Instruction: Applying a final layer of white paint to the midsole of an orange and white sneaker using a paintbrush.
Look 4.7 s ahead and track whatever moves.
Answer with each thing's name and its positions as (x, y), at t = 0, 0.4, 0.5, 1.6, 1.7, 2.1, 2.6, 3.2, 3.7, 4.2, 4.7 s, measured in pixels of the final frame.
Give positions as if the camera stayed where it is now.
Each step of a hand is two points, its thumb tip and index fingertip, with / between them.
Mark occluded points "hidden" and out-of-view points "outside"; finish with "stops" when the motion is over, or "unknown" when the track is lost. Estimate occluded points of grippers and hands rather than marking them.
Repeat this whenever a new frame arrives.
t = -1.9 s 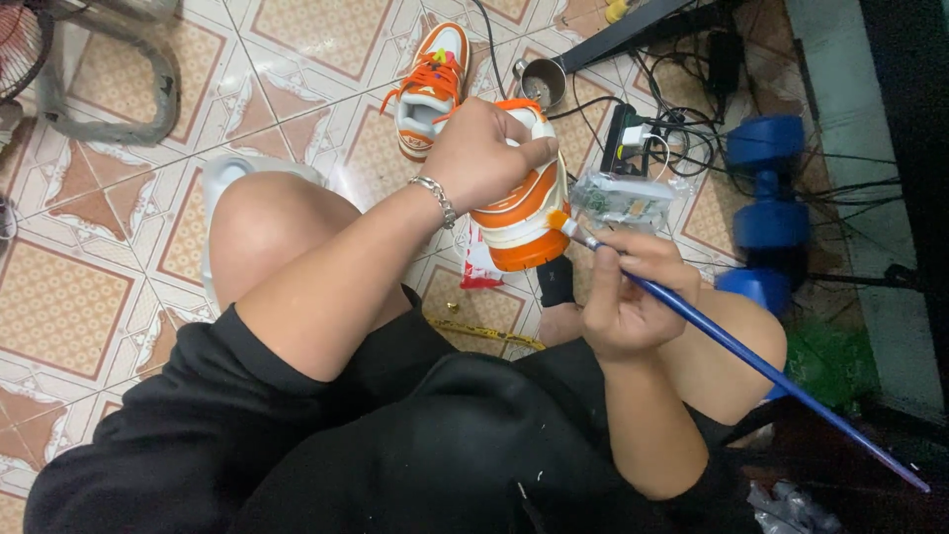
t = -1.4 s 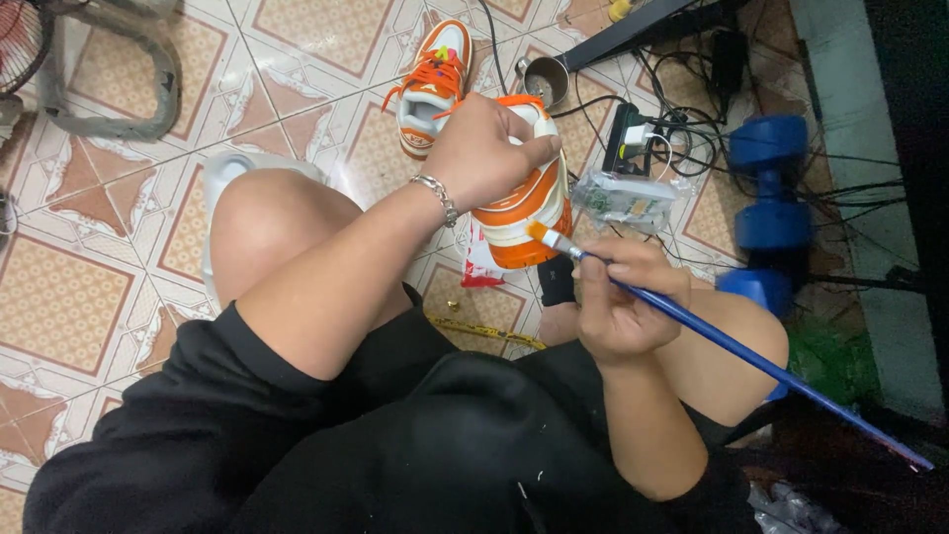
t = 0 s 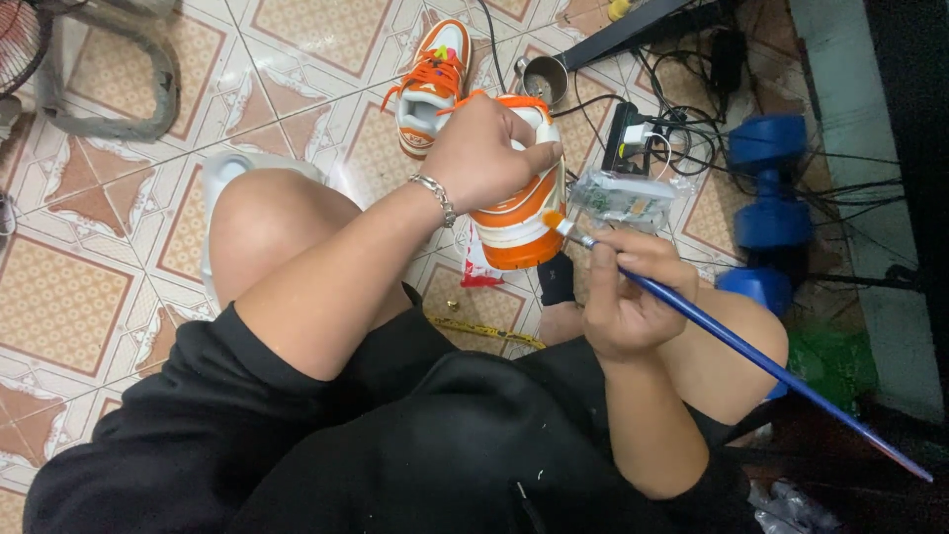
long blue paintbrush: (737, 347) (738, 350) (733, 352) (743, 348) (741, 350) (747, 337) (746, 324) (746, 330) (744, 326) (749, 315) (743, 325)
left hand: (547, 150)/(525, 173) (548, 154)/(525, 175) (548, 154)/(525, 176) (547, 165)/(525, 180) (546, 166)/(526, 180) (547, 169)/(526, 182) (550, 171)/(523, 186) (551, 172)/(524, 189) (550, 171)/(526, 187) (548, 167)/(524, 186) (549, 160)/(525, 183)

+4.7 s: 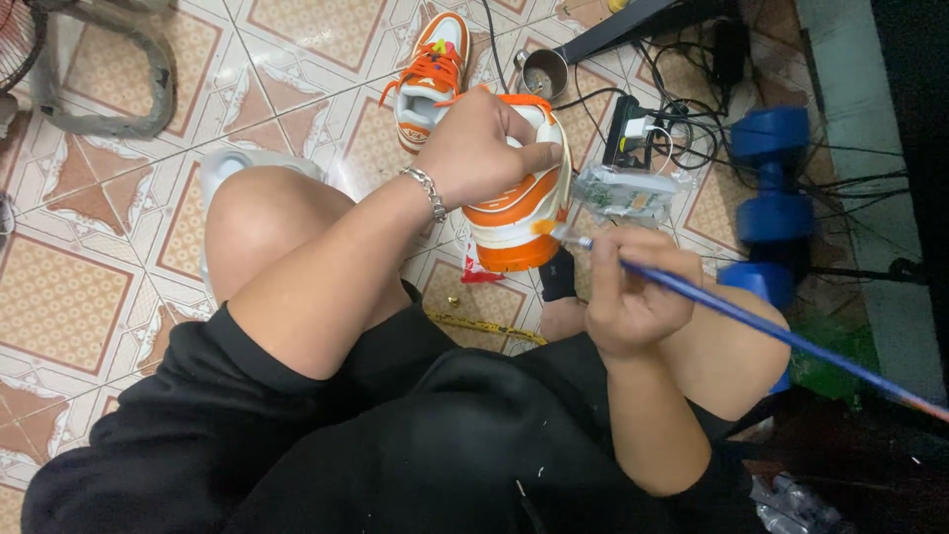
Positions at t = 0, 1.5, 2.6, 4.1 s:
orange and white sneaker: (517, 184) (552, 137) (556, 130) (560, 130)
long blue paintbrush: (744, 319) (636, 275) (622, 280) (616, 288)
left hand: (548, 152)/(523, 175) (559, 138)/(524, 101) (559, 154)/(517, 95) (553, 161)/(516, 97)
right hand: (604, 244)/(639, 253) (624, 199)/(619, 167) (616, 209)/(625, 168) (616, 219)/(625, 174)

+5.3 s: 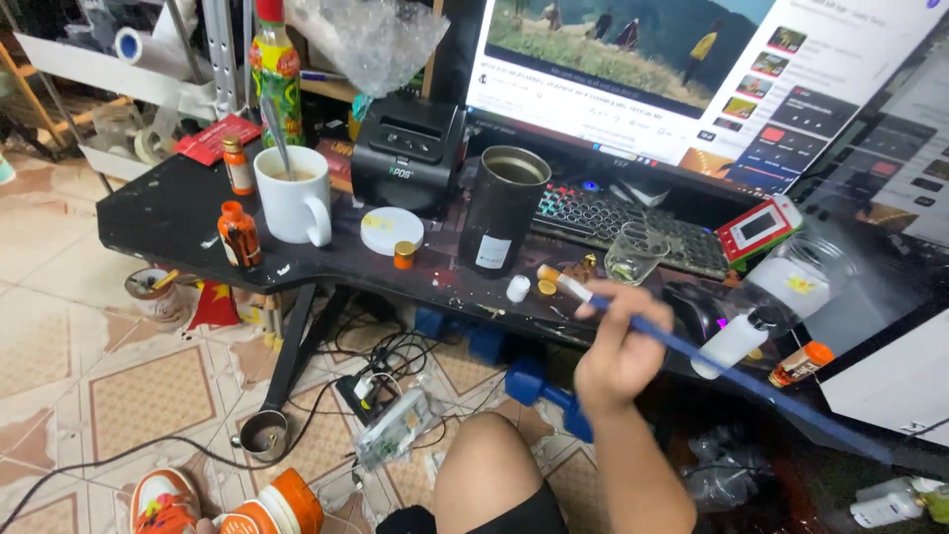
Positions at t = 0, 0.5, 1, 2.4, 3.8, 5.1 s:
orange and white sneaker: hidden hidden (246, 528) (250, 520) (236, 530) (273, 479)
long blue paintbrush: (712, 363) (694, 261) (680, 253) (659, 242) (633, 363) (432, 445)
right hand: (615, 306)/(613, 303) (611, 254)/(647, 226) (589, 266)/(616, 230) (569, 268)/(585, 241) (529, 323)/(557, 336) (347, 485)/(376, 478)

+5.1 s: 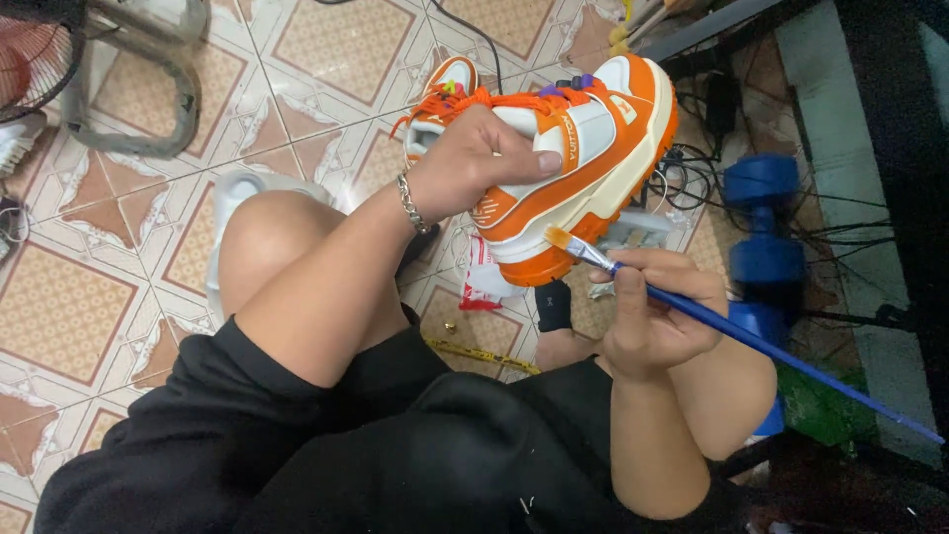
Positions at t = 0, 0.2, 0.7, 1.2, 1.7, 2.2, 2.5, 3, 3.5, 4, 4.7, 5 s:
long blue paintbrush: (744, 337) (749, 340) (748, 346) (730, 358) (737, 360) (728, 360) (730, 356) stops
left hand: (534, 157)/(534, 179) (534, 159)/(537, 180) (552, 168)/(494, 196) (554, 167)/(495, 195) (556, 167)/(499, 199) (555, 169)/(499, 201) (553, 170)/(496, 201) (556, 172)/(503, 205) (559, 171)/(509, 209) stops
right hand: (633, 256)/(652, 281) (632, 248)/(651, 274) (635, 260)/(662, 273) (603, 279)/(638, 288) (614, 277)/(647, 287) (603, 277)/(636, 285) (610, 275)/(643, 284) (621, 273)/(655, 284) (616, 271)/(650, 275) (610, 274)/(646, 281) (602, 278)/(640, 284) (610, 275)/(646, 282)

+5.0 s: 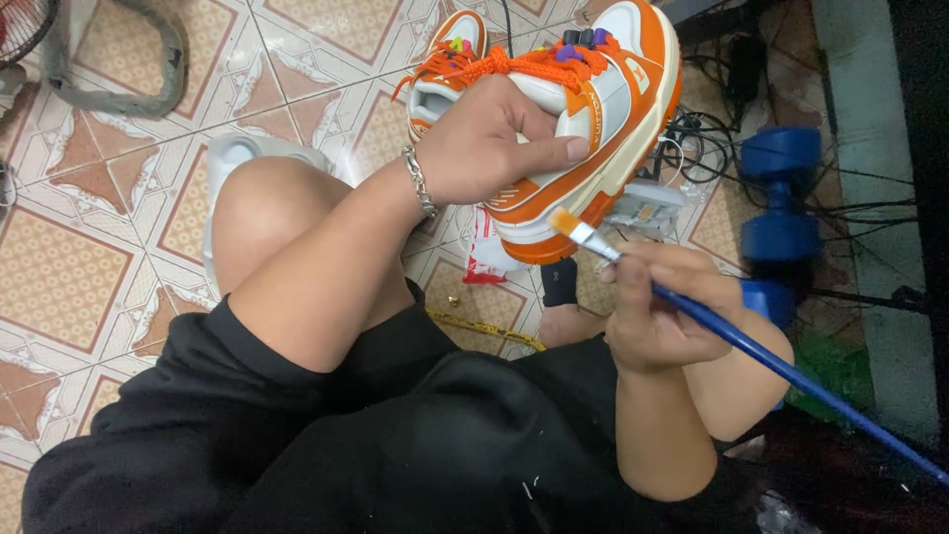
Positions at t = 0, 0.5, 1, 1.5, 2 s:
orange and white sneaker: (583, 129) (582, 130) (579, 129) (574, 136) (569, 144)
long blue paintbrush: (755, 349) (758, 346) (767, 330) (757, 326) (775, 315)
left hand: (581, 150)/(527, 186) (579, 151)/(525, 188) (579, 150)/(525, 189) (575, 154)/(512, 186) (570, 159)/(506, 190)
right hand: (628, 260)/(667, 270) (632, 252)/(669, 264) (651, 239)/(682, 258) (629, 245)/(667, 256) (643, 225)/(680, 240)

